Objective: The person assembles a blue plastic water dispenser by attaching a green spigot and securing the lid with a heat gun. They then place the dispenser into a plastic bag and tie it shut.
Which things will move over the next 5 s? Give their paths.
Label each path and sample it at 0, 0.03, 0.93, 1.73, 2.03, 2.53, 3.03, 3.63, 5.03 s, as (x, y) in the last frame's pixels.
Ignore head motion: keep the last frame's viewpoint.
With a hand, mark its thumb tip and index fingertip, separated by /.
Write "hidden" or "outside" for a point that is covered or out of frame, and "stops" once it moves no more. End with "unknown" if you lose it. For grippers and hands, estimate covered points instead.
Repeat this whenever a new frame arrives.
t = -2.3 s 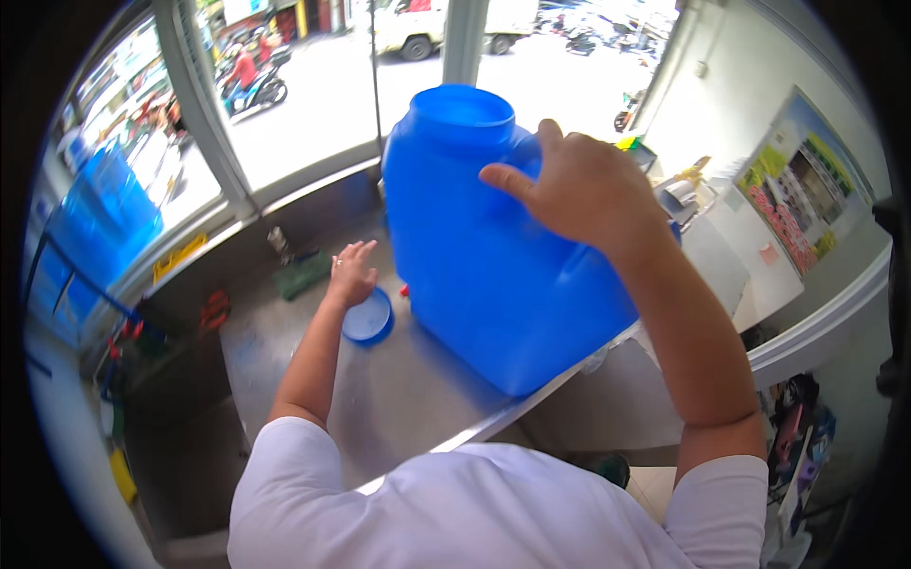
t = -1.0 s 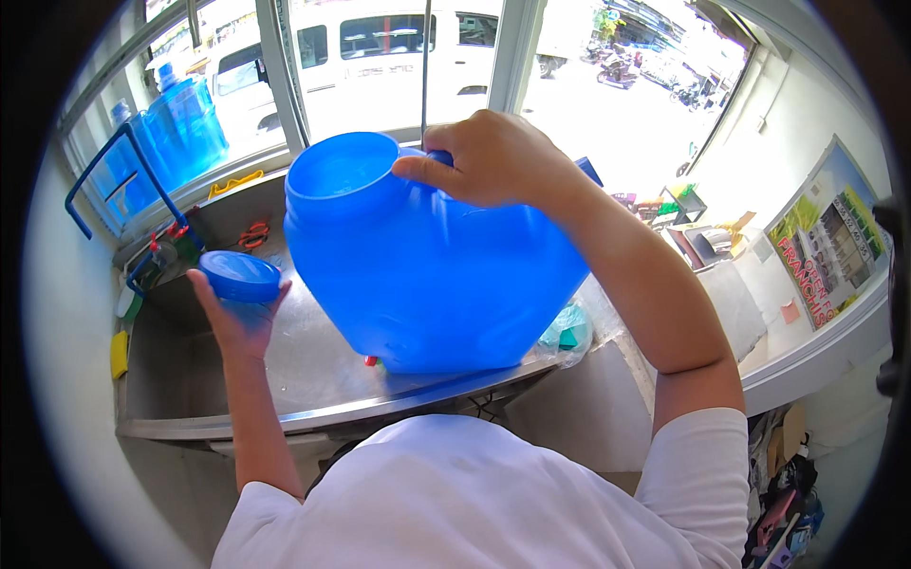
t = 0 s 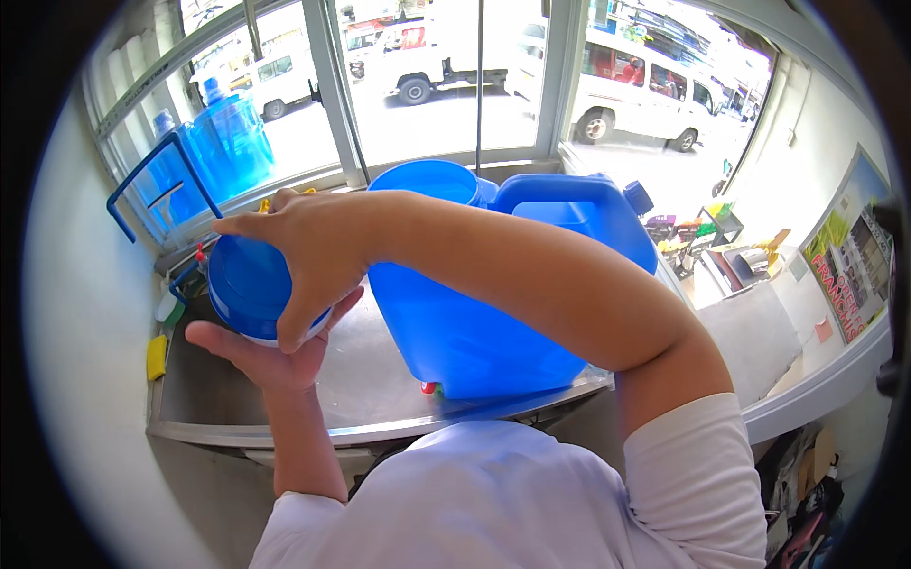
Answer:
blue screw lid: (256, 284) (255, 282) (532, 74) (509, 79) (495, 84) (493, 83) (504, 85) (414, 190) (437, 184)
translucent white inner lid: (278, 336) (276, 336) (435, 174) (426, 182) (426, 184) (422, 190) (420, 182) hidden hidden
left hand: (188, 328)/(254, 242) (190, 331)/(254, 242) (458, 219)/(443, 150) (448, 220)/(456, 161) (439, 228)/(461, 157) (426, 246)/(466, 166) (418, 112)/(433, 108) (413, 252)/(357, 158) (461, 235)/(399, 118)
right hand: (296, 346)/(235, 222) (291, 342)/(238, 217) (533, 47)/(543, 58) (509, 54)/(535, 73) (486, 63)/(524, 76) (502, 53)/(501, 82) (494, 65)/(497, 57) (435, 248)/(391, 157) (417, 149)/(433, 148)

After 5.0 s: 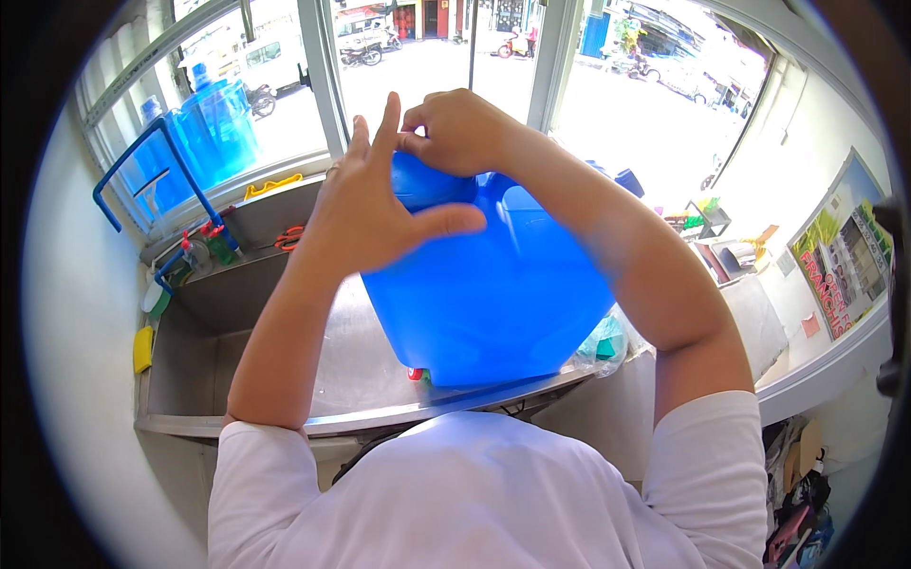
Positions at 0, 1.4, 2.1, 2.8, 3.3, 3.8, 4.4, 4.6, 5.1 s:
blue plastic water container: (487, 284) (487, 284) (487, 284) (487, 275) (445, 262) (451, 244) stops
blue screw lid: (427, 178) (413, 179) (417, 183) (440, 168) (396, 169) (383, 154) (368, 160) stops
left hand: (451, 231)/(389, 110) (341, 163)/(317, 107) (409, 196)/(360, 122) (486, 217)/(444, 135) (430, 196)/(393, 142) (399, 186)/(410, 135) (395, 180)/(394, 132) (376, 195)/(385, 164) (445, 396)/(440, 395)
right hand: (407, 143)/(423, 141) (461, 155)/(475, 146) (406, 142)/(425, 148) (497, 149)/(511, 171) (426, 130)/(444, 139) (436, 123)/(451, 133) (626, 222)/(625, 205) (614, 297)/(617, 291) (580, 300)/(578, 292)

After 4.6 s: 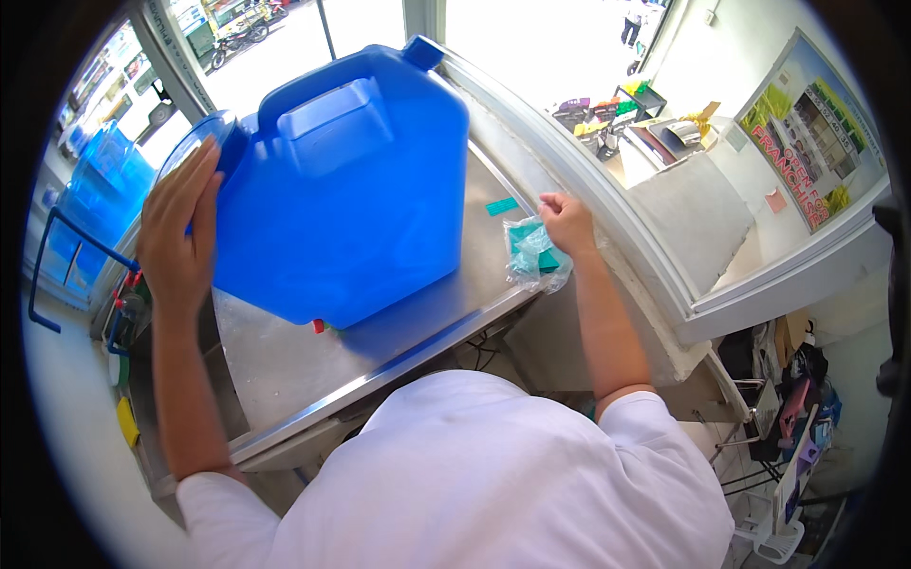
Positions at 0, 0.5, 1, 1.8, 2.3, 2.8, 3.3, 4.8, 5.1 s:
green plastic cap seal: hidden (495, 208) (487, 177) (434, 25) (427, 35) (431, 32) (433, 41) (430, 52) (428, 50)
left hand: (217, 193)/(215, 157) (386, 362)/(381, 361) (392, 396)/(382, 387) (352, 406)/(344, 398) stops
right hand: (544, 202)/(547, 194) (509, 214)/(505, 205) (490, 184)/(497, 181) (432, 22)/(439, 16) (431, 28)/(434, 34) (422, 20)/(433, 27) (430, 35)/(426, 28) (432, 58)/(419, 38) (427, 61)/(410, 34)

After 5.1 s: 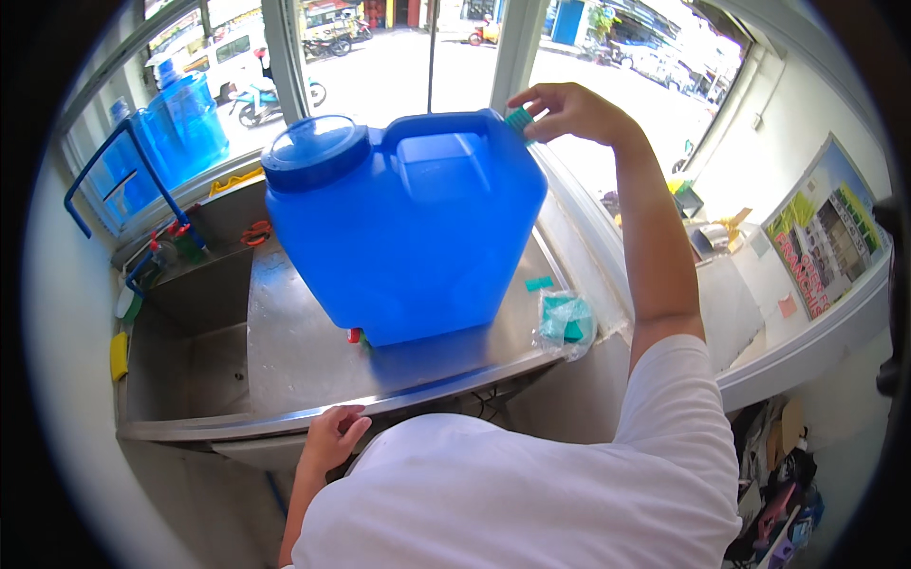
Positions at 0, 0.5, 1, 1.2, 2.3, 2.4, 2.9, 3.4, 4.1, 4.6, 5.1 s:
clear bag of green seals: (564, 321) (564, 321) (557, 307) (555, 305) (578, 273) (574, 280) (539, 336) (550, 338) (560, 318) (572, 245) (558, 250)
left hand: (366, 423)/(361, 411) (376, 418)/(372, 406) (397, 422)/(393, 408) (400, 425)/(394, 411) (407, 428)/(402, 413) (407, 431)/(402, 417) (424, 438)/(417, 420) (530, 377)/(533, 320) (544, 334)/(546, 324) (562, 303)/(540, 263) (566, 331)/(547, 302)
right hand: (522, 133)/(511, 105) (568, 323)/(566, 323) (564, 327)/(566, 314) (557, 327)/(564, 314) (599, 263)/(587, 259) (597, 266)/(585, 262) (550, 336)/(540, 322) (571, 301)/(569, 295) (556, 291)/(561, 288) (576, 257)/(586, 260) (564, 254)/(584, 242)

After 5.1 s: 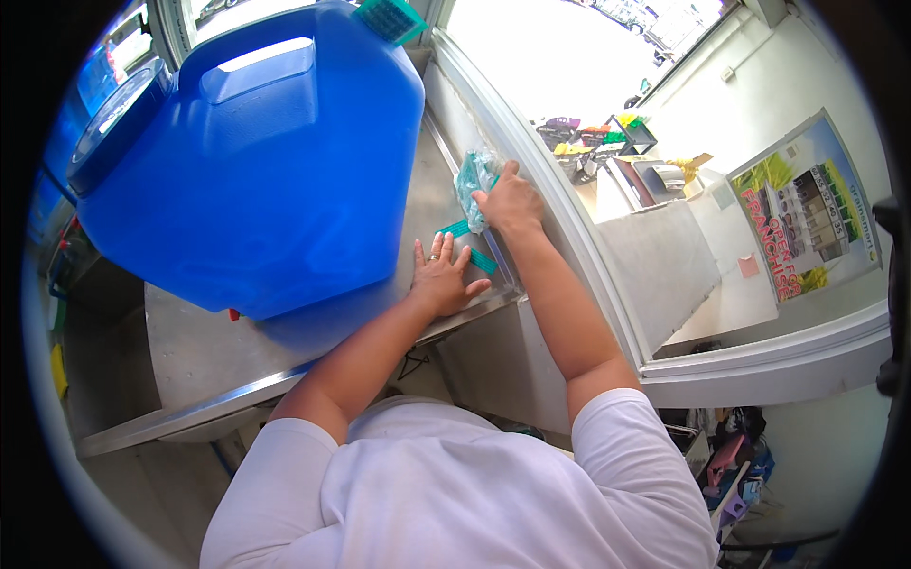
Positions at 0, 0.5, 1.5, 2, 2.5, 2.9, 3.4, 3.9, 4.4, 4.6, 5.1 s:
clear bag of green seals: (477, 185) (475, 192) (482, 206) stops
green plastic spigot seal: hidden hidden (322, 341) (239, 351) (237, 351) (232, 345) (221, 332) (224, 338) (232, 302) (243, 304) (239, 308)
flat green seal strip: (454, 229) (462, 244) stops
left hand: (488, 283)/(465, 246) (493, 300)/(478, 258) (313, 347)/(315, 324) (233, 345)/(238, 336) (233, 346)/(236, 342) (225, 341)/(230, 337) (228, 342)/(229, 336) (222, 346)/(223, 346) (232, 305)/(235, 300) (241, 309)/(239, 302) (245, 320)/(247, 300)
right hand: (485, 191)/(512, 176) (497, 186)/(499, 183) (322, 325)/(339, 314) (243, 352)/(249, 353) (232, 361)/(240, 352) (235, 344)/(238, 344) (227, 354)/(227, 340) (226, 356)/(233, 340) (264, 361)/(276, 336) (288, 375)/(303, 348) (306, 398)/(321, 372)

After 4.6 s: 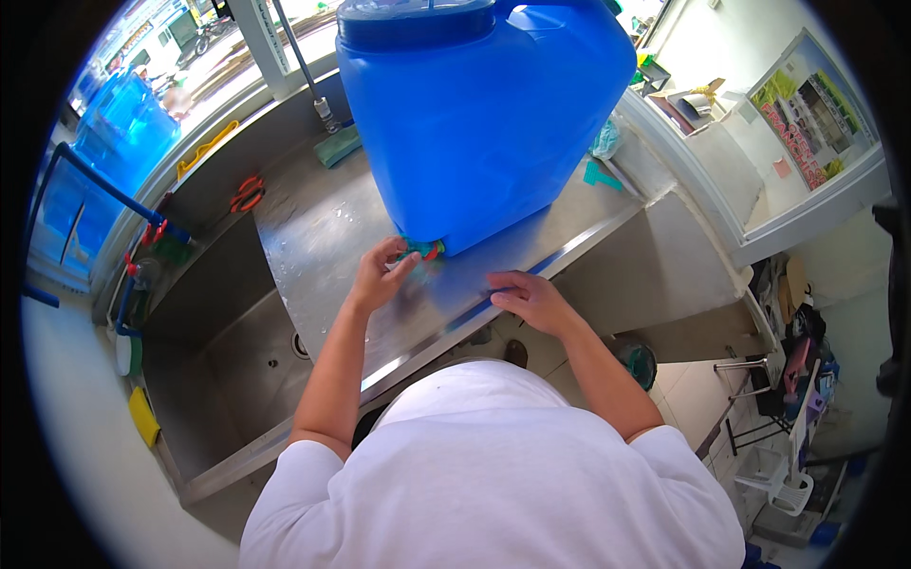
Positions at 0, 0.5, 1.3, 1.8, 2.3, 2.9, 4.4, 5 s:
green plastic spigot seal: (419, 250) (419, 253) (419, 253) (422, 253) (422, 251) (438, 251) hidden hidden
large green plastic seal: hidden hidden hidden hidden hidden hidden (457, 249) (479, 248)
left hand: (414, 257)/(408, 253) (423, 266)/(421, 246) (433, 262)/(413, 232) (425, 266)/(410, 239) (428, 266)/(408, 230) (514, 348)/(507, 314) (457, 247)/(444, 241) (480, 249)/(474, 247)
right hand: (494, 298)/(491, 277) (515, 316)/(512, 295) (518, 316)/(516, 295) (541, 321)/(540, 302) (560, 337)/(558, 320) (553, 393)/(555, 385) (524, 438)/(531, 433) (530, 376)/(535, 361)

